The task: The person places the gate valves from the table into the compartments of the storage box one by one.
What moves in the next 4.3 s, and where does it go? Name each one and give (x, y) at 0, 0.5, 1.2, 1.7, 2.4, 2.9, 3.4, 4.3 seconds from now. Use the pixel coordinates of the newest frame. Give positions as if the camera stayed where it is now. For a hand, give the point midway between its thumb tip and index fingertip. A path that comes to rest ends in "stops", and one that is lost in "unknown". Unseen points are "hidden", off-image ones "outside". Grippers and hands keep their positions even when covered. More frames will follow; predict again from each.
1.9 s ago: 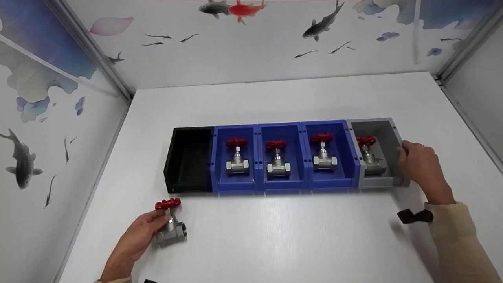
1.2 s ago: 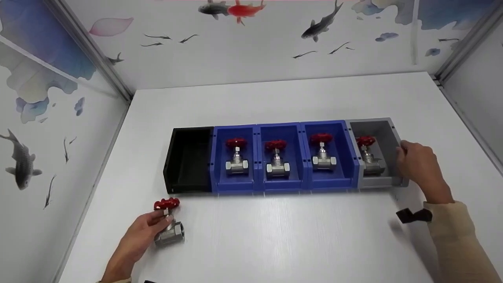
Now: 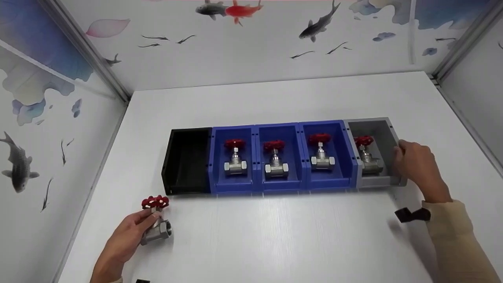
silver gate valve with red handwheel: (156, 221) (150, 217) (148, 211) (148, 207) (153, 201) (158, 193) (165, 185) (176, 174)
left hand: (164, 211) (156, 206) (151, 202) (155, 196) (156, 192) (164, 186) (170, 179) (180, 167)

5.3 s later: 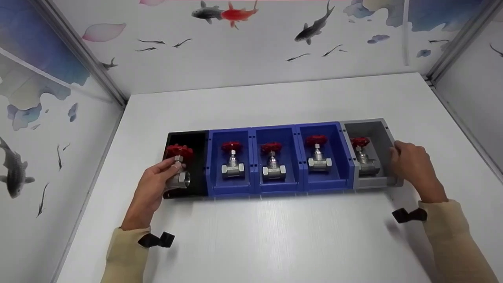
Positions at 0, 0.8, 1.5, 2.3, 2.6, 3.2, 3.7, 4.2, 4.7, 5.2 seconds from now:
silver gate valve with red handwheel: (178, 169) (183, 164) (189, 162) (191, 163) stops
left hand: (182, 162) (187, 157) (193, 155) (196, 156) (197, 157) stops

